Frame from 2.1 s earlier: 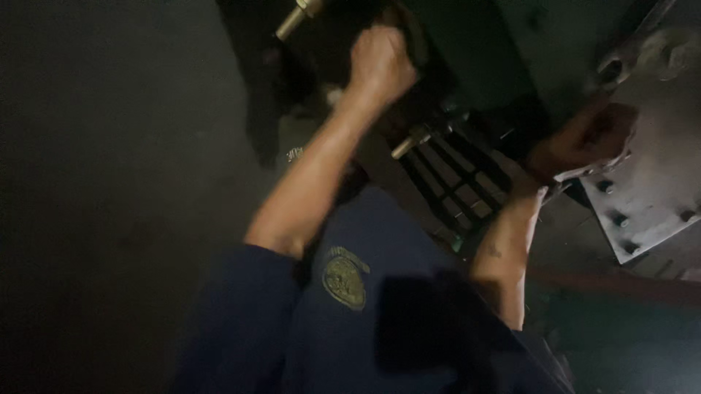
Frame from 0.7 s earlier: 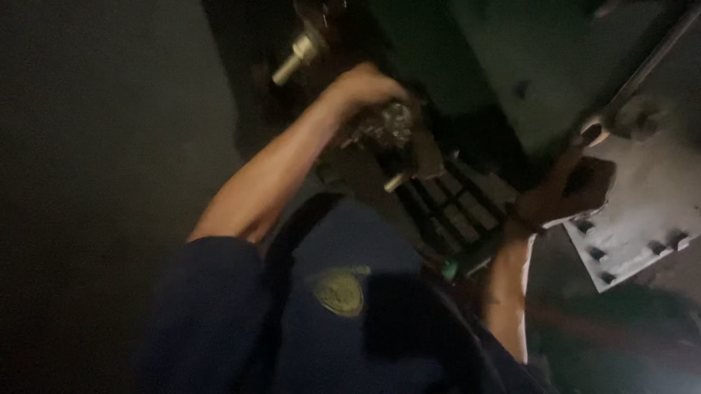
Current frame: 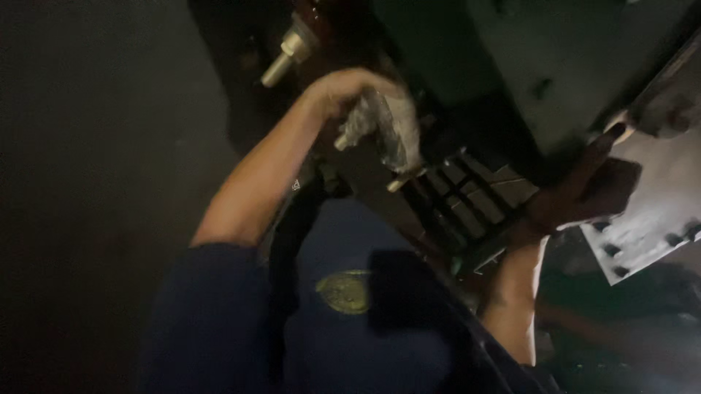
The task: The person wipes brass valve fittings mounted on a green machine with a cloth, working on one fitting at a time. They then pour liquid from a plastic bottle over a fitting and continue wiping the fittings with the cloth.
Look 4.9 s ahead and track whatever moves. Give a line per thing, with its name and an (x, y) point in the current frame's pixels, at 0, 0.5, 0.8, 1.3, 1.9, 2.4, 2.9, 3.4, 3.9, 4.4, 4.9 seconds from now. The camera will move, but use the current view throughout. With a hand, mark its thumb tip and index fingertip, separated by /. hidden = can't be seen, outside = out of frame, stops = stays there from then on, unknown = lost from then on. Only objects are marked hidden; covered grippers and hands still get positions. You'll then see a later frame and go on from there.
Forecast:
grey patterned cloth: (386, 123) (404, 79) (413, 125) (385, 82) (393, 144) (387, 84) (386, 92) (376, 113) (375, 112) (375, 103) (309, 178)
left hand: (391, 103)/(391, 87) (410, 101)/(399, 98) (414, 85)/(400, 70) (410, 89)/(379, 39) (408, 144)/(402, 121) (367, 68)/(377, 26) (374, 68)/(386, 30) (361, 89)/(369, 78) (366, 86)/(371, 75) (357, 72)/(370, 63) (280, 149)/(292, 132)
right hand: (605, 140)/(588, 169) (609, 126)/(595, 147) (610, 116)/(602, 139) (592, 126)/(584, 137) (410, 150)/(437, 136) (408, 103)/(437, 83) (354, 114)/(364, 104) (351, 104)/(368, 96) (355, 110)/(380, 104) (352, 114)/(382, 108) (305, 205)/(330, 199)

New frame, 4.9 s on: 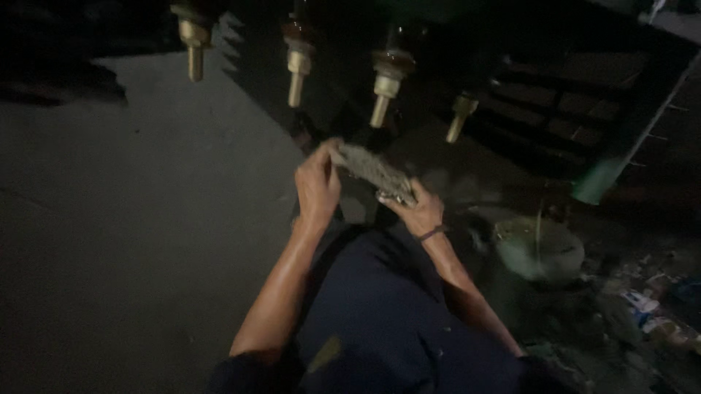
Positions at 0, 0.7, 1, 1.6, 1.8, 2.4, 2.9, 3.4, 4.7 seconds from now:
grey patterned cloth: (372, 171) (401, 65) (395, 60) (364, 49) (352, 122) (391, 107) (388, 87) (402, 57) (415, 50)
left hand: (333, 157)/(337, 138) (410, 40)/(400, 36) (407, 50)/(396, 46) (380, 36)/(363, 17) (357, 110)/(325, 81) (403, 75)/(386, 44) (407, 57)/(381, 30) (394, 59)/(381, 39) (418, 81)/(374, 48)
right hand: (382, 198)/(404, 182) (440, 88)/(466, 69) (447, 80)/(466, 72) (456, 87)/(472, 70) (481, 97)/(491, 85) (480, 100)/(492, 84) (472, 101)/(485, 93) (430, 56)/(462, 57) (451, 50)/(470, 52)

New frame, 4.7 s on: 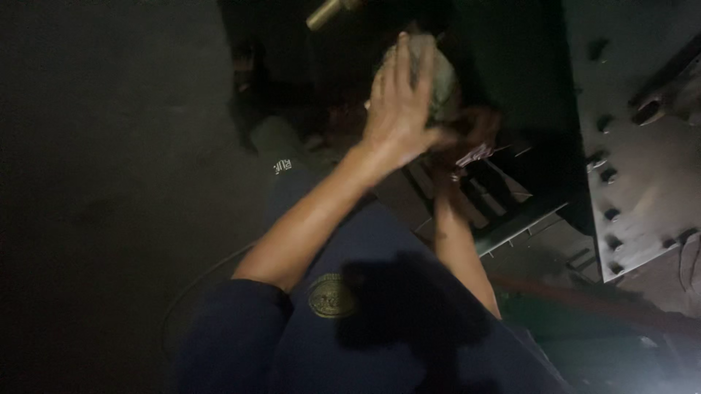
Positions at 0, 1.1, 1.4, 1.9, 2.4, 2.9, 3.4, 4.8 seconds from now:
grey patterned cloth: (433, 77) (429, 69) (409, 74) (375, 80) (428, 83) (421, 108) (408, 118) (449, 48)
left hand: (415, 102)/(407, 46) (444, 74)/(429, 67) (429, 82)/(416, 83) (430, 83)/(427, 87) (435, 97)/(420, 93) (437, 95)/(426, 82) (429, 100)/(429, 60) outside
right hand: (452, 98)/(460, 111) (436, 99)/(456, 109) (433, 109)/(455, 116) (436, 106)/(458, 118) (440, 117)/(461, 115) (444, 115)/(462, 121) (449, 104)/(461, 112) (439, 56)/(462, 67)

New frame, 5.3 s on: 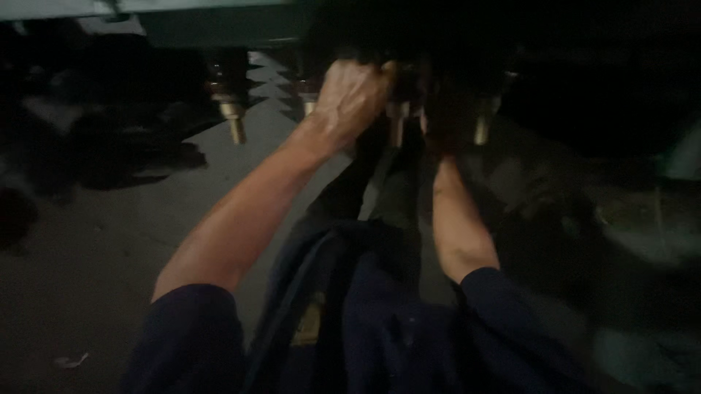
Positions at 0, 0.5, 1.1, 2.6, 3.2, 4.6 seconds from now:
grey patterned cloth: (403, 60) (389, 77) (418, 208) (421, 54) hidden (479, 47)
left hand: (365, 85)/(381, 54) (332, 90)/(331, 80) (365, 162)/(376, 169) (433, 58)/(402, 49) (424, 21)/(407, 23) (366, 200)/(368, 193)
right hand: (413, 58)/(431, 41) (415, 69)/(427, 53) (433, 193)/(425, 184) (486, 82)/(513, 42) (445, 66)/(466, 13) (489, 27)/outside

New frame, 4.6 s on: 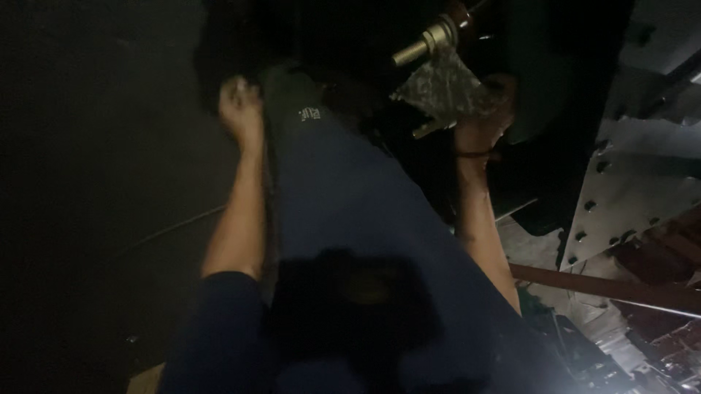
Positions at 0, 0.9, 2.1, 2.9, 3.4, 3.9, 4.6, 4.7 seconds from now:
grey patterned cloth: (447, 88) (448, 27) (457, 13) (448, 26) (448, 40) (449, 50) (433, 78) (461, 39)
right hand: (467, 86)/(488, 78) (438, 74)/(480, 63) (447, 91)/(480, 79) (461, 64)/(495, 73) (465, 86)/(483, 92) (472, 81)/(489, 85) (473, 85)/(489, 89) (475, 86)/(491, 90)

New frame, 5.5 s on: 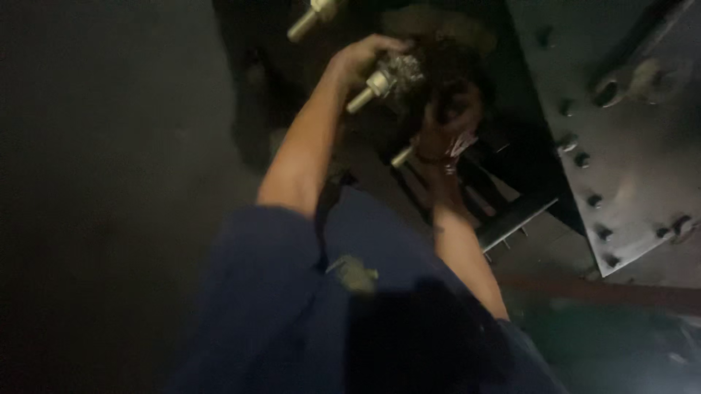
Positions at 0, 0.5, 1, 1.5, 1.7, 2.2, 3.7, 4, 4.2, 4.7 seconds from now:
grey patterned cloth: (411, 63) (364, 172) (383, 89) (416, 71) (405, 70) (406, 104) outside outside outside hidden
left hand: (416, 42)/(424, 47) (350, 168)/(367, 150) (367, 92)/(357, 34) (411, 50)/(419, 59) (390, 52)/(397, 48) (387, 95)/(378, 36) outside outside outside unknown
right hand: (430, 95)/(468, 83) (386, 171)/(396, 146) (400, 139)/(419, 129) (408, 101)/(430, 99) (395, 104)/(421, 89) (388, 150)/(407, 138) outside outside outside (349, 13)/outside

